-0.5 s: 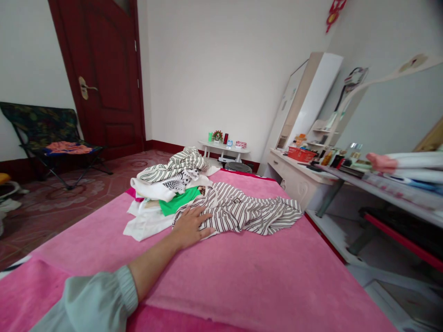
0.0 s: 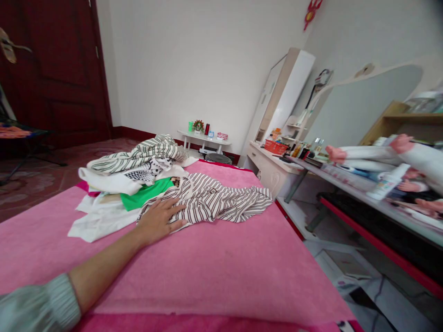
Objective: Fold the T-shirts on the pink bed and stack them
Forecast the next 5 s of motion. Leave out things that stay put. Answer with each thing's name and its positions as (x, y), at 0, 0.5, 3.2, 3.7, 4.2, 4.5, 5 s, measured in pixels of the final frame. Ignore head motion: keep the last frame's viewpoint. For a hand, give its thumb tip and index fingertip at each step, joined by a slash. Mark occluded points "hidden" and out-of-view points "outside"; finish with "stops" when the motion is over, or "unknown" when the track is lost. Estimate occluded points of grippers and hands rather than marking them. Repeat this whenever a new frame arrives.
white T-shirt with dark stripes: (211, 202) (215, 198) (229, 200) (231, 199) (227, 195) (229, 191) (226, 195)
left hand: (186, 222)/(187, 208) (185, 221)/(187, 213) (208, 212)/(215, 201) (208, 213)/(215, 202) (207, 209)/(212, 205) (201, 188)/(201, 186) (206, 196)/(202, 182)

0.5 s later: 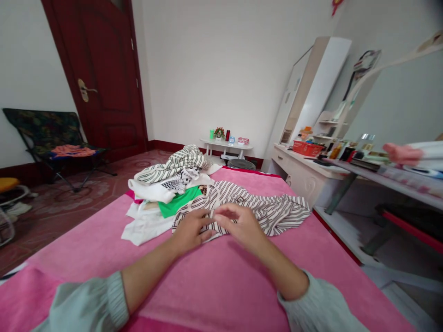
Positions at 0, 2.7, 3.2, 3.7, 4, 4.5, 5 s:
white T-shirt with dark stripes: (246, 208) (259, 209) (261, 209) (256, 204) (258, 200) (255, 204) (255, 211)
left hand: (215, 231)/(216, 222) (237, 222)/(243, 211) (236, 222)/(243, 211) (236, 218)/(241, 215) (229, 197)/(228, 195) (233, 205)/(228, 190) (228, 192)/(228, 190)

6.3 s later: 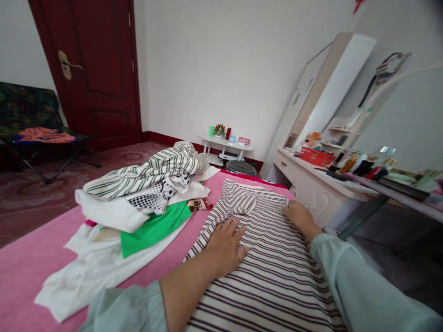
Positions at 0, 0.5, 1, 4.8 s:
white T-shirt with dark stripes: (262, 254) (254, 251) (238, 251) (254, 320)
left hand: (249, 247)/(246, 227) (249, 244)/(242, 222) (228, 225)/(216, 208) outside
right hand: (281, 205)/(283, 203) (243, 190)/(246, 190) (226, 186)/(231, 181) outside

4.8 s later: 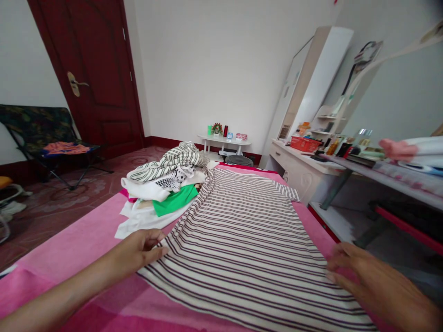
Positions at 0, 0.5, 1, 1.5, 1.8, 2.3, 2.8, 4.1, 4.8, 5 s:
white T-shirt with dark stripes: (239, 235) (226, 213) (234, 212) (253, 219) (251, 220) (252, 215) (250, 225) (265, 242) stops
left hand: (174, 255)/(165, 253) (202, 240)/(196, 245) (213, 237)/(212, 236) unknown
right hand: (327, 275)/(331, 276) (210, 178)/(211, 175) (220, 170)/(221, 169) (245, 184)/(245, 177) (245, 184)/(246, 177) (237, 182)/(238, 177) (229, 185)/(232, 179) (292, 301)/(283, 301) (307, 326)/(298, 313) (332, 294)/(337, 289)

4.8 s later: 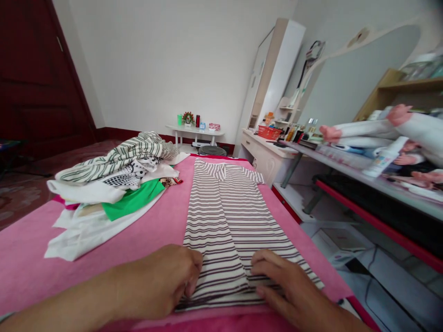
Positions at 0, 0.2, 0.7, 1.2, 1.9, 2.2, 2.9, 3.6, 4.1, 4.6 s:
white T-shirt with dark stripes: (232, 221) (230, 221) (232, 215) (229, 205) (224, 220) (222, 223) (220, 201) (219, 198) (214, 196) (216, 195)
right hand: (262, 285)/(256, 277) (283, 254)/(287, 249) (269, 208)/(271, 209) (251, 173)/(251, 174) (255, 230)/(260, 226) (256, 236)/(257, 238) (228, 172)/(229, 173) (232, 162)/(232, 162) (221, 167)/(221, 164) (226, 159)/(226, 155)

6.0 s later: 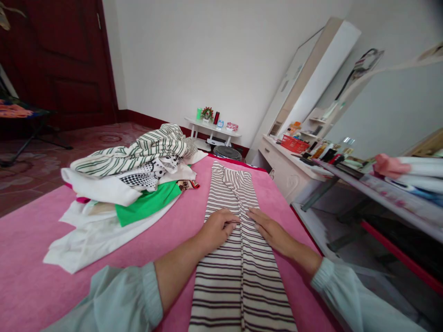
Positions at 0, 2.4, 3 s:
white T-shirt with dark stripes: (239, 235) (231, 214) (235, 217)
left hand: (235, 224)/(243, 222) (218, 194)/(220, 183) (228, 200)/(230, 192)
right hand: (255, 226)/(246, 213) (251, 201)/(249, 191) (252, 199)/(249, 191)

